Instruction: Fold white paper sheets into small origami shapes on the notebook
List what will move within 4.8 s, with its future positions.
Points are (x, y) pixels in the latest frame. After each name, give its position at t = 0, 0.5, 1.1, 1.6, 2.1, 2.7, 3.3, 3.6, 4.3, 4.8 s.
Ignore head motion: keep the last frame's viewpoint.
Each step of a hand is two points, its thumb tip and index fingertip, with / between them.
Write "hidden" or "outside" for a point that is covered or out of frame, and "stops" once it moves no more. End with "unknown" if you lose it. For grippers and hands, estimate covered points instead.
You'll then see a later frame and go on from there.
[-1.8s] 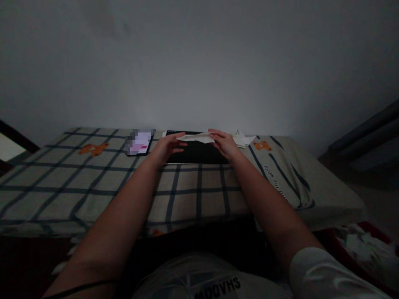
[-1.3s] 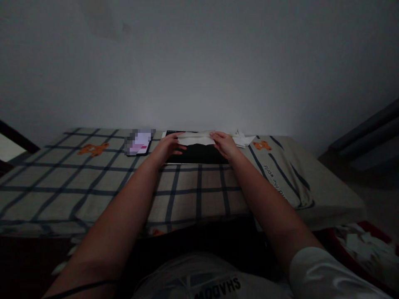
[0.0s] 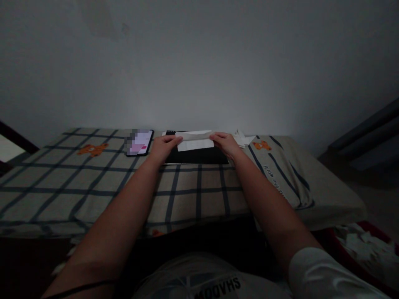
white paper sheet: (195, 140) (198, 149) (194, 158) (195, 158) (195, 158) (195, 152) (196, 150) (197, 151) (197, 156) (196, 157)
left hand: (182, 138)/(181, 141) (187, 143)/(194, 142) (194, 150)/(196, 151) (195, 152)/(196, 153) (195, 152)/(197, 154) (193, 148)/(193, 149) (196, 147)/(194, 147) (194, 144)/(194, 147) (193, 146)/(192, 147) (192, 147)/(191, 148)
right hand: (210, 137)/(210, 137) (208, 137)/(210, 132) (200, 144)/(199, 138) (200, 143)/(200, 143) (200, 142)/(200, 142) (203, 138)/(204, 134) (197, 140)/(199, 146) stops

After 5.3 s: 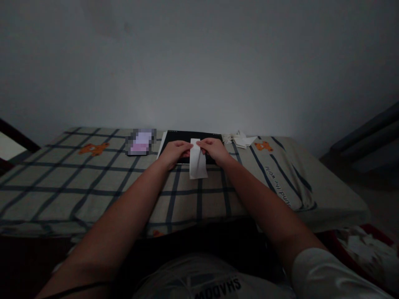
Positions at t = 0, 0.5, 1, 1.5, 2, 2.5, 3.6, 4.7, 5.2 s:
white paper sheet: (197, 159) (198, 160) (197, 161) (198, 157) (198, 153) (198, 150) (196, 145) (197, 141) (197, 137)

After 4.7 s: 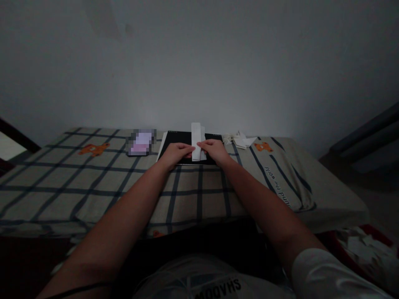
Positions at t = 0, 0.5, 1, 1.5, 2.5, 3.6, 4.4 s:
white paper sheet: (198, 141) (197, 138) (197, 136) (196, 134) (195, 135) (195, 146) (196, 153)
right hand: (198, 144)/(199, 148) (198, 144)/(199, 149) (198, 145)/(199, 149) (197, 146)/(199, 150) (195, 151)/(196, 154) (197, 146)/(200, 150) (197, 143)/(201, 149)

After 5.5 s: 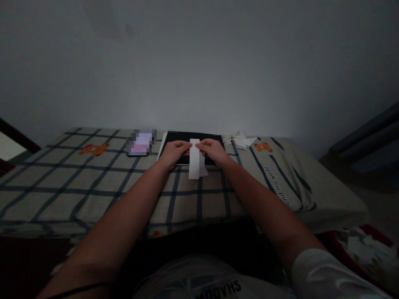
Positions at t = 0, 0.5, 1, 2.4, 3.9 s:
white paper sheet: (196, 159) (196, 160) (196, 155) (195, 145) (191, 136)

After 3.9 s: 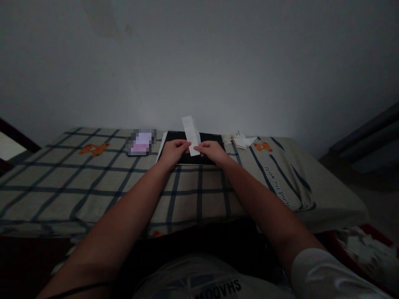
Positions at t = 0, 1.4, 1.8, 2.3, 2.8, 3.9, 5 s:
white paper sheet: (191, 135) (197, 138) (192, 138) (193, 134) (191, 136) (184, 136) (192, 151)
left hand: (192, 143)/(191, 145) (192, 143)/(192, 145) (190, 141)/(189, 134) (195, 150)/(196, 133) (195, 150)/(194, 133) (184, 135)/(182, 134) (192, 140)/(189, 146)
right hand: (195, 148)/(196, 151) (204, 135)/(203, 139) (198, 142)/(197, 144) (195, 146)/(191, 137) (194, 148)/(189, 135) (192, 150)/(189, 144) (194, 143)/(195, 145)

